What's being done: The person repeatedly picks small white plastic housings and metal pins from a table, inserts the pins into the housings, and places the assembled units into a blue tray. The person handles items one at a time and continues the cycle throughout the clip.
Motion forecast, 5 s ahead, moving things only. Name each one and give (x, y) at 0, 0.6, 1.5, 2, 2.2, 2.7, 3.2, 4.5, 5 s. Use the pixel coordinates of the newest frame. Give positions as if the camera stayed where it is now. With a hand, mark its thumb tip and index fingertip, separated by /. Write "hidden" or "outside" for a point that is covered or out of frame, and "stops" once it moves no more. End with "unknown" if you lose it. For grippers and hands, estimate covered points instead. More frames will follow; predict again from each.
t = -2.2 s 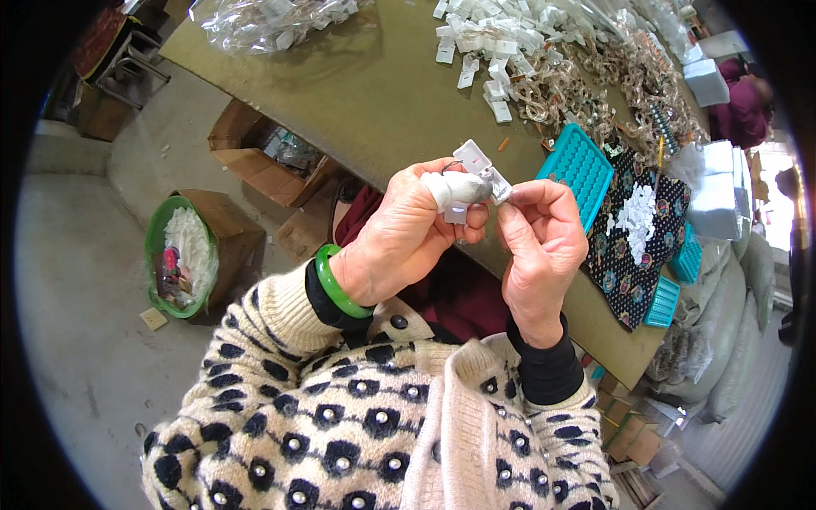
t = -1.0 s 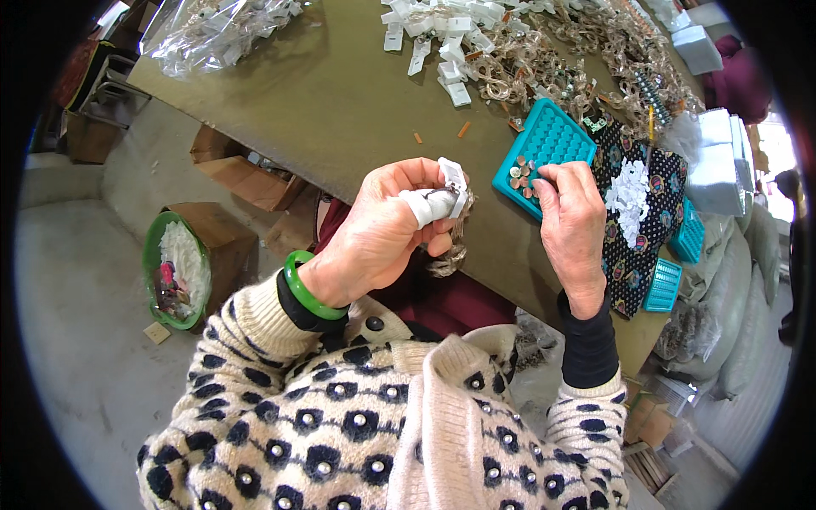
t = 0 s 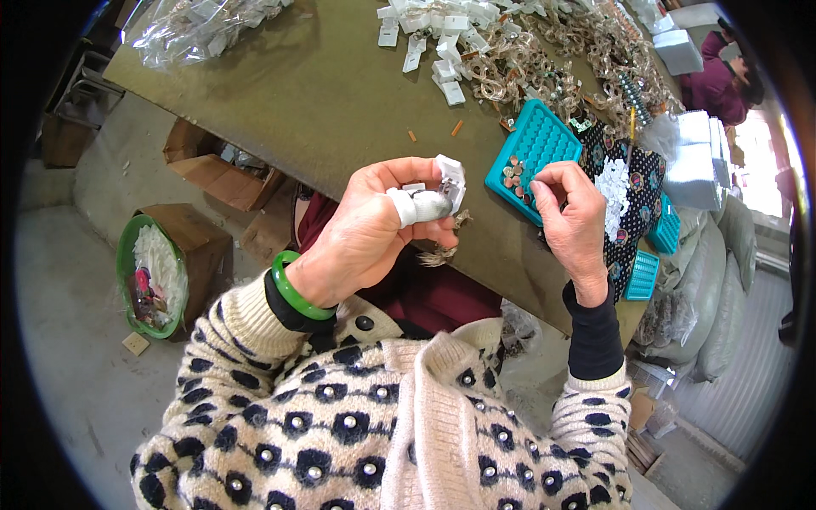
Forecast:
white hinged plastic housing with wire: (451, 181) (475, 173) (492, 194) (474, 185) (483, 173) (491, 178) (507, 202) (484, 204) (478, 213)
silver button battery: hidden hidden hidden hidden (518, 156) (496, 182) (502, 212) hidden hidden
left hand: (444, 194)/(453, 178) (459, 195)/(463, 163) (475, 217)/(475, 193) (459, 193)/(466, 177) (457, 184)/(477, 162) (458, 191)/(475, 168) (482, 213)/(492, 193) (452, 195)/(469, 183) (459, 200)/(464, 203)
right hand: (536, 185)/(541, 183) (529, 171)/(530, 162) (472, 230)/(483, 199) (515, 164)/(519, 156) (522, 160)/(526, 155) (499, 186)/(511, 180) (508, 210)/(514, 186) (471, 221)/(487, 188) (467, 218)/(482, 189)

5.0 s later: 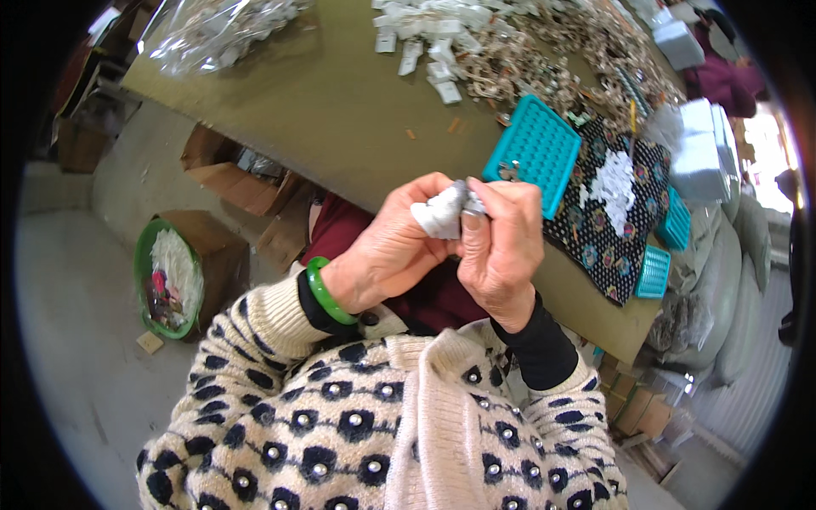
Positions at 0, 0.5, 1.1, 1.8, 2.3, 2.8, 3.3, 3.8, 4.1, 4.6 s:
white hinged plastic housing with wire: (472, 201) (477, 206) (477, 208) (477, 214) (475, 213) (481, 214) (484, 220) hidden hidden hidden
coiled light wire with small circuit board: hidden hidden hidden hidden hidden hidden hidden hidden (520, 96) (456, 116)
small white pull tab: hidden hidden hidden (561, 216) (491, 211) (492, 213) (493, 208) hidden hidden hidden
left hand: (453, 190)/(460, 193) (459, 198)/(471, 182) (457, 195)/(476, 185) (456, 206)/(478, 187) (453, 200)/(477, 191) (465, 202)/(480, 198) (474, 206)/(486, 202) (447, 175)/(459, 173) (437, 145)/(446, 136) (450, 130)/(444, 102)
right hand: (462, 207)/(474, 177) (592, 204)/(594, 196) (571, 221)/(580, 211) (564, 220)/(562, 209) (501, 208)/(501, 195) (497, 216)/(504, 209) (503, 210)/(507, 205) (501, 111)/(512, 114) (526, 76)/(528, 95) (477, 105)/(460, 119)

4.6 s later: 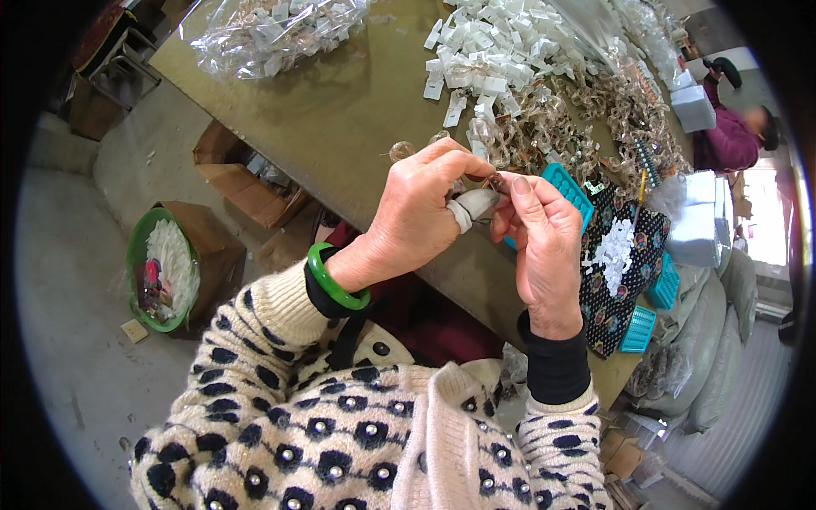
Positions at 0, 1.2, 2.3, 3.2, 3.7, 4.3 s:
white hinged plastic housing with wire: hidden (442, 222) (431, 270) hidden hidden hidden
coiled light wire with small circuit board: (495, 182) (503, 222) (474, 237) (514, 253) (509, 258) (502, 260)
left hand: (485, 194)/(486, 167) (487, 232)/(487, 214) (433, 216)/(458, 236) (394, 64)/(401, 52) (469, 141)/(474, 117) (462, 151)/(470, 134)
right hand: (517, 177)/(498, 185) (506, 230)/(508, 224) (495, 250)/(493, 252) (525, 261)/(524, 252) (514, 268)/(518, 259) (508, 267)/(507, 262)

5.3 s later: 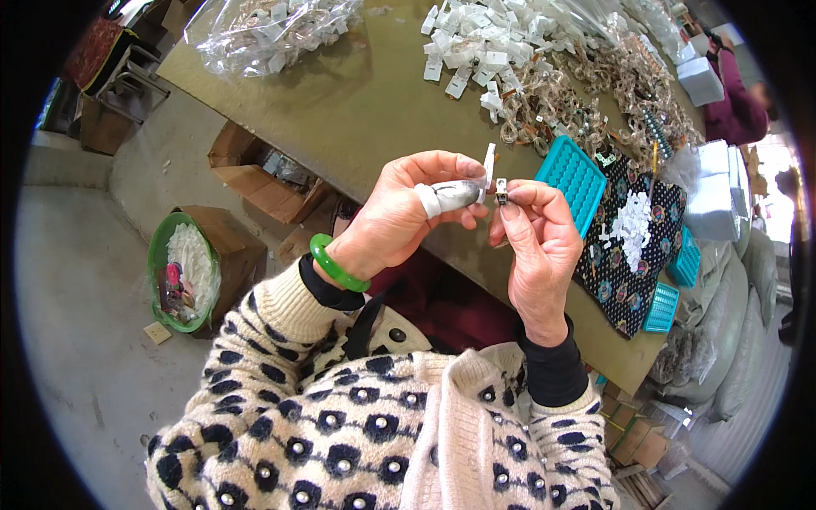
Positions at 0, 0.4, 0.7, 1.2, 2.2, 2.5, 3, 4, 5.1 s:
white hinged plastic housing: (487, 172) (481, 154) (488, 160) (489, 161) (486, 180) (471, 176) (471, 173) (477, 195) (509, 206)
coiled light wire with small circuit board: (501, 193) (502, 171) (483, 181) (498, 181) (490, 199) (483, 198) (482, 194) (473, 203) (503, 219)
left hand: (468, 190)/(478, 168) (466, 173)/(469, 154) (469, 173)/(476, 154) (467, 173)/(480, 149) (479, 205)/(477, 180) (459, 189)/(470, 176) (461, 185)/(466, 163) (474, 210)/(484, 198) (495, 230)/(505, 200)
right hand: (508, 207)/(510, 198) (505, 183)/(507, 173) (494, 190)/(496, 182) (506, 190)/(511, 186) (496, 223)/(496, 208) (494, 215)/(499, 208) (486, 211)/(495, 204) (557, 195)/(560, 195) (553, 228)/(559, 225)

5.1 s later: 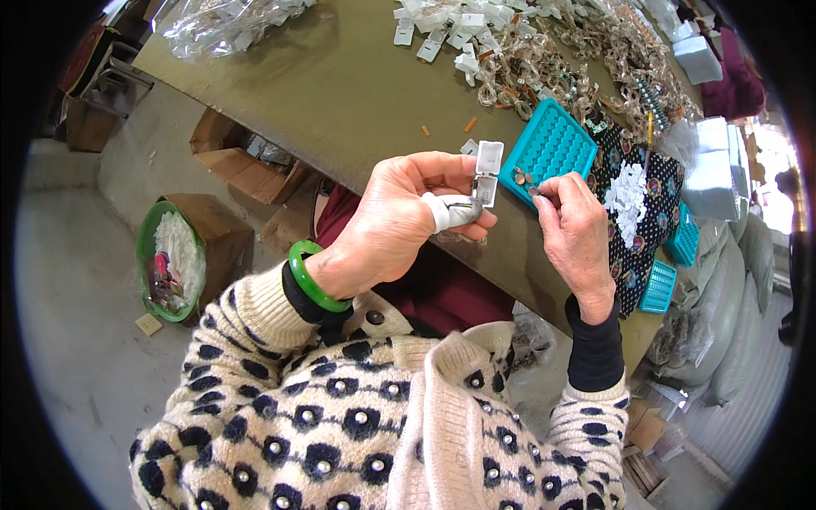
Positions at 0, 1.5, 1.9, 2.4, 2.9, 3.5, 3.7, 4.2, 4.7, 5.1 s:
white hinged plastic housing: (487, 173) (481, 192) (499, 180) (500, 165) (498, 173) (505, 187) (500, 190) (500, 203) (482, 205) (474, 222)
coiled light wire with small circuit board: (481, 187) (480, 212) (495, 196) (497, 181) (489, 191) (496, 200) (491, 203) (491, 218) hidden hidden
silver button battery: (533, 191) hidden (513, 194) (525, 182) (496, 185) hidden hidden hidden hidden hidden
left hand: (472, 199)/(483, 167) (477, 200)/(473, 191) (474, 183)/(491, 174) (473, 175)/(496, 160) (465, 190)/(483, 171) (481, 204)/(489, 189) (478, 204)/(487, 192) (470, 201)/(488, 195) (452, 203)/(465, 188) (453, 214)/(460, 211)
right hand: (539, 199)/(546, 195) (526, 198)/(536, 185) (521, 199)/(527, 193) (531, 185)/(539, 179) (501, 189)/(508, 182) (503, 198)/(509, 172) (501, 198)/(507, 159) (515, 194)/(520, 174) (479, 215)/(491, 193) (457, 226)/(475, 197)

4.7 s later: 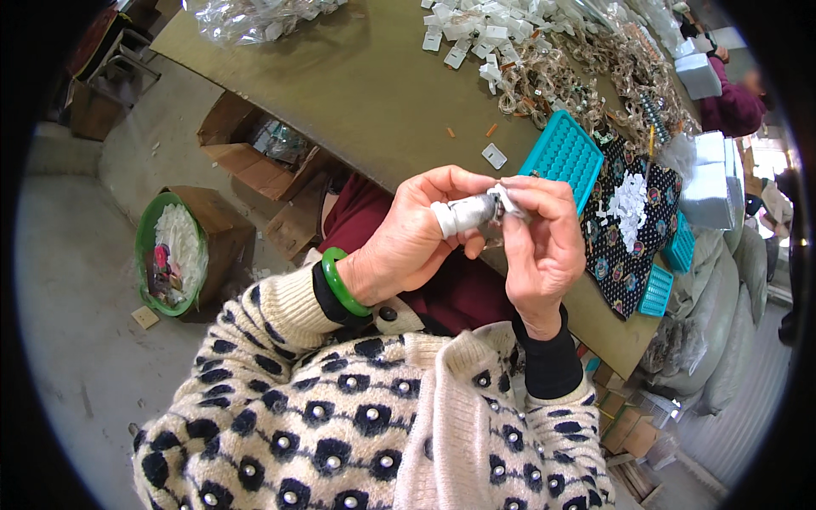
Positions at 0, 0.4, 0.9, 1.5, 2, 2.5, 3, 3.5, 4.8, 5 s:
white hinged plastic housing: (505, 203) (497, 218) (497, 232) (527, 236) (520, 244) (499, 236) (497, 243) (499, 244) (504, 240) (502, 233)
left hand: (479, 199)/(489, 187) (479, 209)/(483, 208) (485, 211)/(489, 219) (511, 229)/(522, 210) (504, 228)/(519, 220) (489, 218)/(506, 214) (487, 226)/(498, 225) (486, 232)/(500, 226) (490, 229)/(511, 217) (489, 230)/(506, 208)
right hand: (502, 212)/(515, 191) (482, 221)/(500, 194) (486, 230)/(508, 214) (586, 247)/(593, 242) (561, 252)/(564, 251) (518, 245)/(526, 240) (516, 250)/(517, 247) (512, 250)/(515, 249) (519, 246)/(524, 243) (522, 251)/(530, 249)

